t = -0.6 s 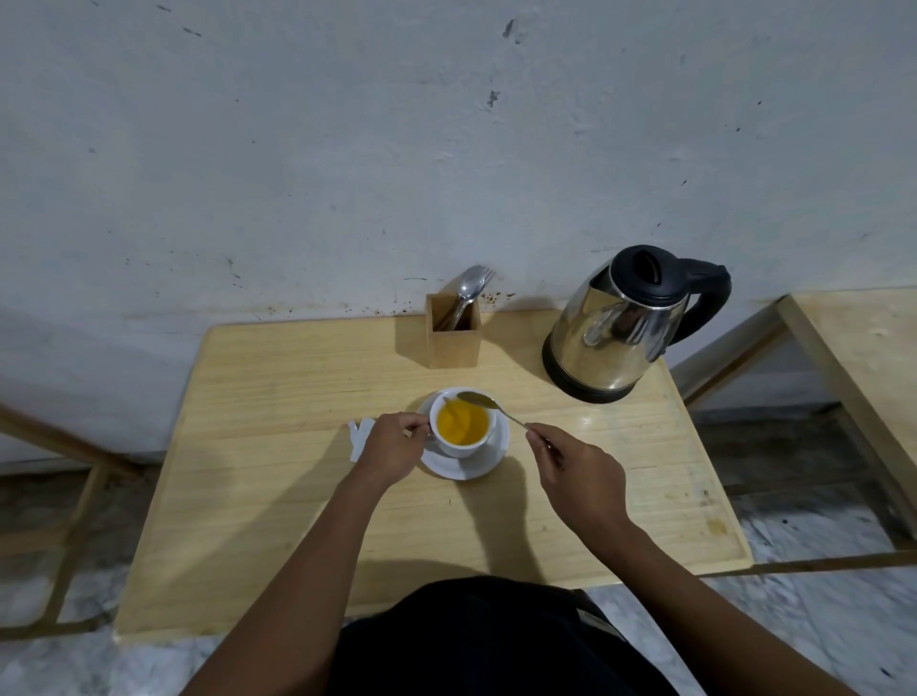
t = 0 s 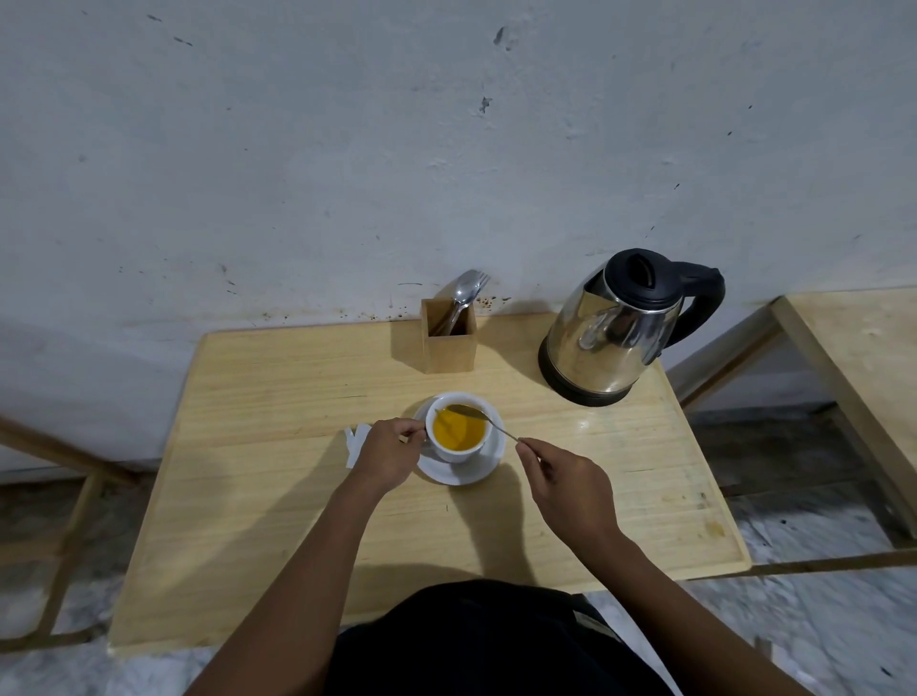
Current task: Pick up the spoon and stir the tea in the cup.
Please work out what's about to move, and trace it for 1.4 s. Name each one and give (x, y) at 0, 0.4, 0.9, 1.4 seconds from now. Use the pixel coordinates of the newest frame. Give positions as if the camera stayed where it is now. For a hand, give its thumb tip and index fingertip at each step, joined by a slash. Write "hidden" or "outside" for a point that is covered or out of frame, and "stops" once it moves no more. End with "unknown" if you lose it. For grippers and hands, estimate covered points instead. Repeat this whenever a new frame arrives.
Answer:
metal spoon: (494, 423) (516, 410) (535, 425) (525, 427)
right hand: (524, 448)/(517, 444) (552, 439)/(535, 447) (548, 446)/(542, 453) (537, 453)/(538, 451)

